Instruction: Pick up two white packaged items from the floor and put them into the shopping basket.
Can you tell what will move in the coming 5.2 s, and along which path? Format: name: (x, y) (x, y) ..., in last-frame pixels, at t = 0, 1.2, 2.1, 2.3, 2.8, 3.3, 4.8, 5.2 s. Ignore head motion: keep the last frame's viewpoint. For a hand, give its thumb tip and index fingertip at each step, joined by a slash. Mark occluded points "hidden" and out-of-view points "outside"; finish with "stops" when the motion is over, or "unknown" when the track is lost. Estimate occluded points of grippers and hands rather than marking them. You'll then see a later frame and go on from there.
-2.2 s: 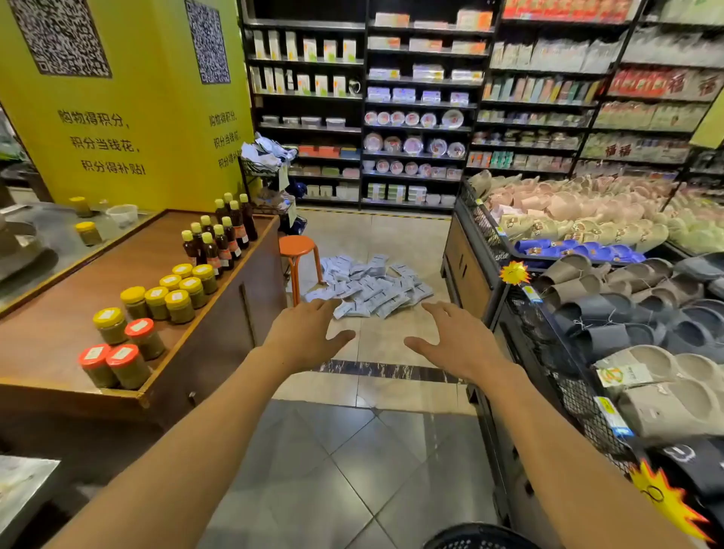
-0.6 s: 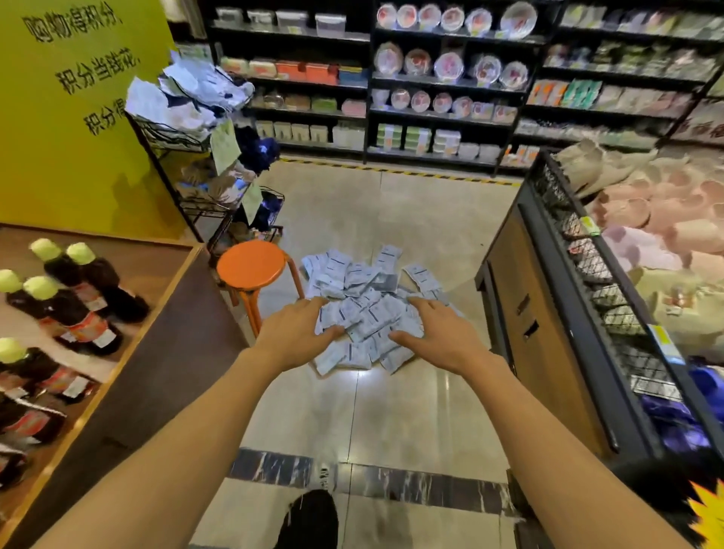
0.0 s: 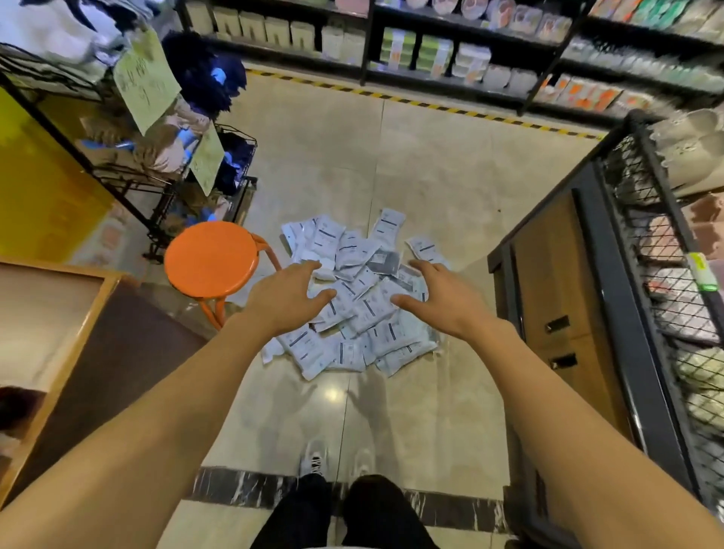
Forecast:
white packet with printed label: (308, 351) (308, 351) (304, 346) (305, 347) (308, 336) (305, 308) outside hidden
white packet with printed label: (348, 353) (348, 353) (344, 356) (347, 343) (357, 320) (367, 298) outside hidden
left hand: (334, 287)/(317, 259) (309, 335)/(301, 325) (294, 344)/(293, 348) (303, 339)/(300, 342) (308, 335)/(306, 328) (309, 313)/(307, 297) outside unknown
right hand: (391, 294)/(410, 259) (336, 342)/(337, 328) (334, 358)/(343, 345) (341, 347)/(352, 337) (352, 326)/(357, 320) (362, 305)/(366, 298) outside unknown

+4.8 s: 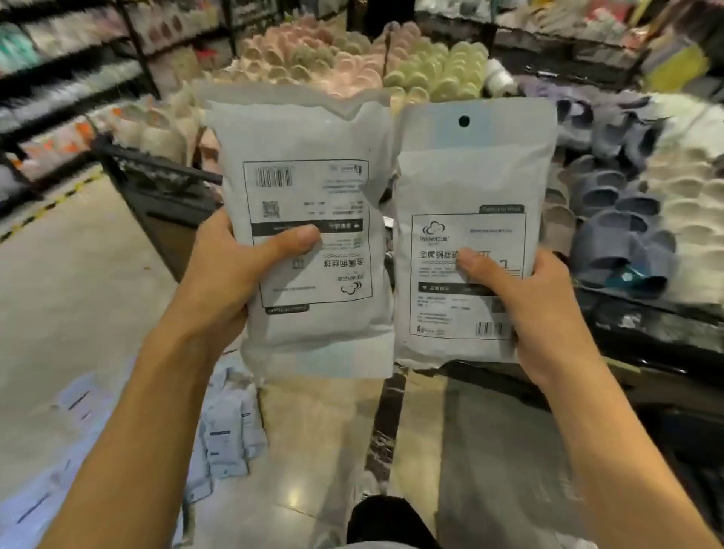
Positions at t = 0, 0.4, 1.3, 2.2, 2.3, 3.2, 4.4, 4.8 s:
white packet with printed label: (309, 232) outside outside outside outside outside (672, 493) (651, 493)
white packet with printed label: (469, 235) outside outside outside outside (712, 511) (695, 506) (694, 510)
left hand: (311, 238)/(305, 204) outside outside outside outside outside (688, 492)/(673, 480) (655, 492)/(634, 477)
right hand: (461, 253)/(466, 230) outside outside outside outside (717, 504)/(716, 499) outside/(722, 487) outside/(719, 485)

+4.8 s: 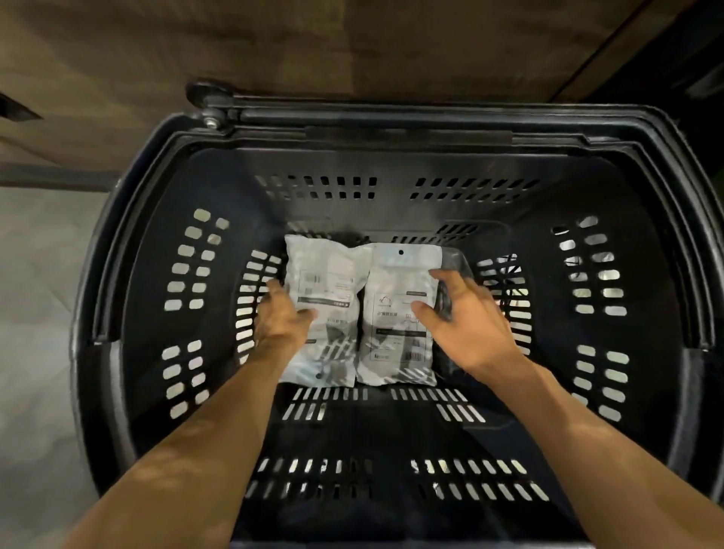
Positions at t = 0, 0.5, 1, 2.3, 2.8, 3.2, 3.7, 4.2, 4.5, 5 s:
white packet with printed label: (324, 311) (335, 328) (335, 328) hidden hidden hidden hidden hidden hidden hidden
left hand: (315, 313)/(284, 293) (311, 312)/(287, 233) unknown
right hand: (415, 302)/(432, 269) (398, 321)/(419, 250) unknown

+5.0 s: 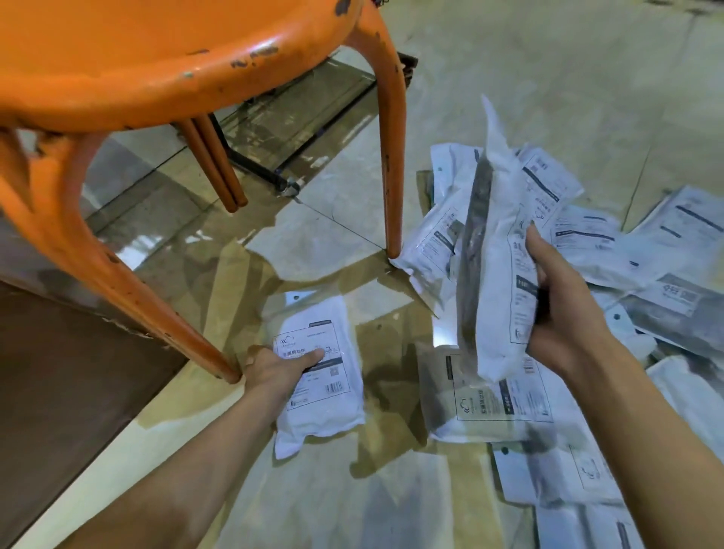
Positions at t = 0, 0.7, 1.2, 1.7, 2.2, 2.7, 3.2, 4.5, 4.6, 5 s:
white packet with printed label: (317, 371) (388, 273) hidden hidden hidden hidden hidden hidden hidden hidden
white packet with printed label: (498, 249) (613, 243) hidden hidden hidden hidden hidden hidden hidden hidden
left hand: (329, 349)/(300, 361) (397, 306)/(380, 237) unknown
right hand: (522, 229)/(482, 232) (685, 199)/(585, 211) unknown

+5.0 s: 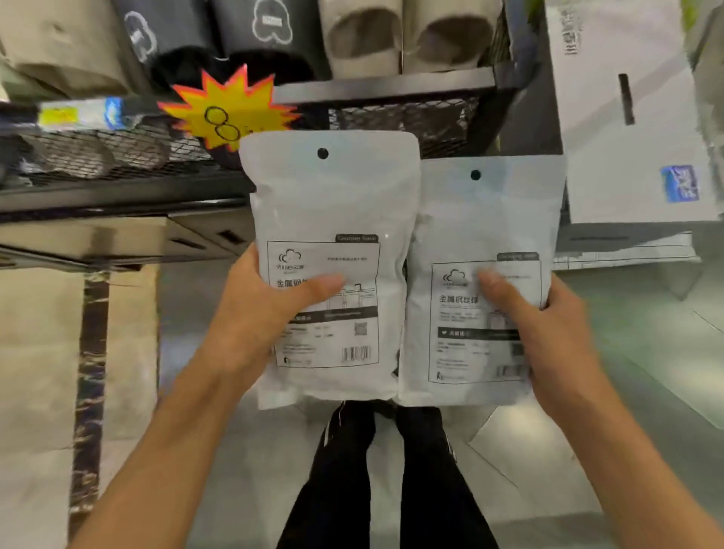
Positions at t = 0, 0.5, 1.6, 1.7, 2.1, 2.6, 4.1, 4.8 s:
white packet with printed label: (330, 269) (360, 293) (351, 308) (347, 308) (346, 309) (347, 305) hidden hidden
white packet with printed label: (477, 282) (420, 289) (401, 300) (399, 300) (395, 301) (395, 301) hidden hidden
left hand: (344, 287)/(314, 243) (371, 297)/(354, 280) (358, 308)/(346, 297) (355, 307)/(344, 298) (351, 308)/(327, 305) (348, 284)/(339, 265) outside outside
right hand: (482, 277)/(482, 272) (417, 284)/(420, 279) (408, 290)/(420, 274) (406, 288)/(416, 270) (393, 292)/(403, 272) (375, 286)/(383, 257) outside outside

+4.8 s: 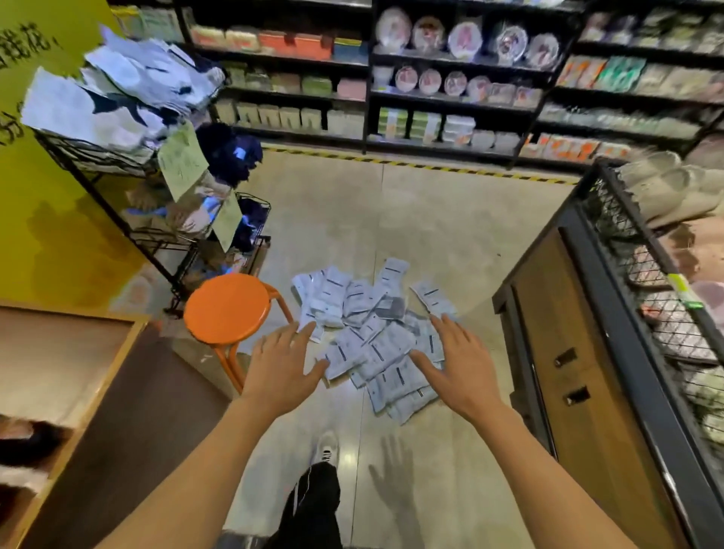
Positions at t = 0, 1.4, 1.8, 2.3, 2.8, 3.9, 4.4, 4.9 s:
white packet with printed label: (343, 355) (343, 355) (346, 359) (332, 342) (327, 337) (336, 298) (370, 178) (414, 97)
white packet with printed label: (382, 351) (382, 351) (382, 351) (382, 351) (371, 365) (386, 296) (443, 198) (522, 150)
left hand: (327, 358)/(311, 325) (346, 346)/(341, 333) (348, 357)/(344, 349) (333, 337)/(334, 333) (326, 329)/(327, 325) (337, 291)/(334, 286) (372, 165)/(368, 161) (424, 90)/(421, 85)
right hand: (414, 346)/(433, 315) (367, 344)/(370, 330) (368, 342)/(369, 326) (365, 347)/(365, 330) (367, 367)/(370, 352) (382, 292)/(385, 289) (443, 175)/(443, 175) (526, 116)/(528, 117)

